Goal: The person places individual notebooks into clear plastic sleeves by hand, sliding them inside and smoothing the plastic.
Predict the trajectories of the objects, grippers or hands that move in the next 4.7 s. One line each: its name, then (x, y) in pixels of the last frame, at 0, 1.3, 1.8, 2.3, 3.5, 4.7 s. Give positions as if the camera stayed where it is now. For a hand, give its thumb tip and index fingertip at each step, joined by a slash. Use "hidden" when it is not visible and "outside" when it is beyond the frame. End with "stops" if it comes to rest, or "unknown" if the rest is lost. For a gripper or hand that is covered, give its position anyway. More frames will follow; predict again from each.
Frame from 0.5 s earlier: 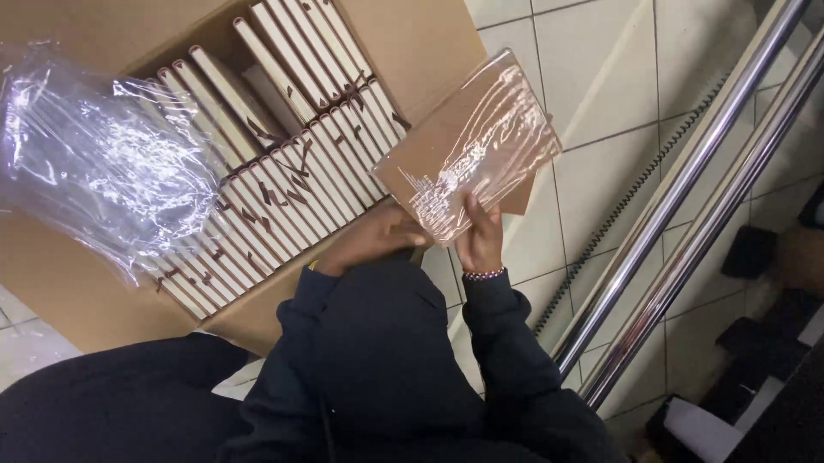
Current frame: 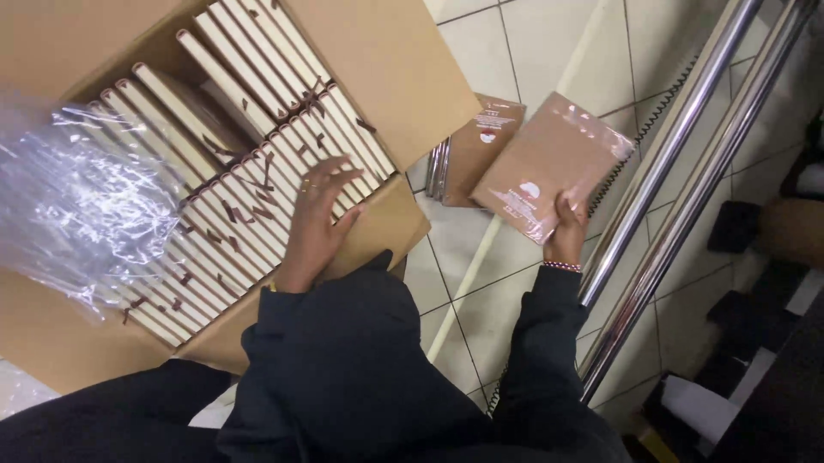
brown notebook in clear sleeve: (554, 167) (501, 148) (462, 161) stops
left hand: (367, 209)/(365, 169) (375, 235)/(369, 170) (371, 239)/(364, 174) (218, 243)/(191, 169) outside outside
right hand: (567, 188)/(573, 176) (439, 197)/(478, 173) (481, 232)/(489, 211) (505, 228)/(514, 219) (127, 187)/(133, 95) outside

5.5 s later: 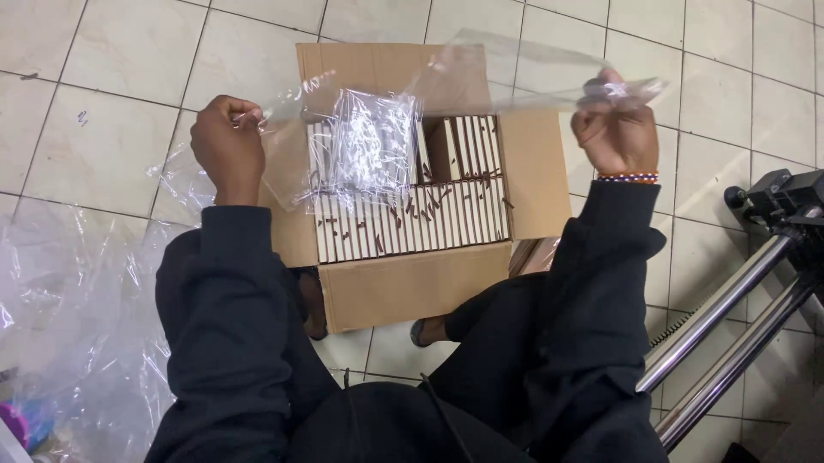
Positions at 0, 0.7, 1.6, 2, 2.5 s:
clear plastic sleeve: (530, 75) (459, 85) (417, 147) (413, 175) (414, 190)
clear plastic sleeve: (309, 135) (367, 150) hidden hidden hidden
left hand: (260, 113)/(262, 114) (335, 88)/(345, 107) (390, 135)/(391, 133) (371, 137)/(381, 133) (394, 155)/(395, 154)
right hand: (608, 91)/(607, 74) (493, 137)/(498, 127) (493, 100)/(496, 96) (463, 155)/(455, 149) (439, 166)/(437, 166)

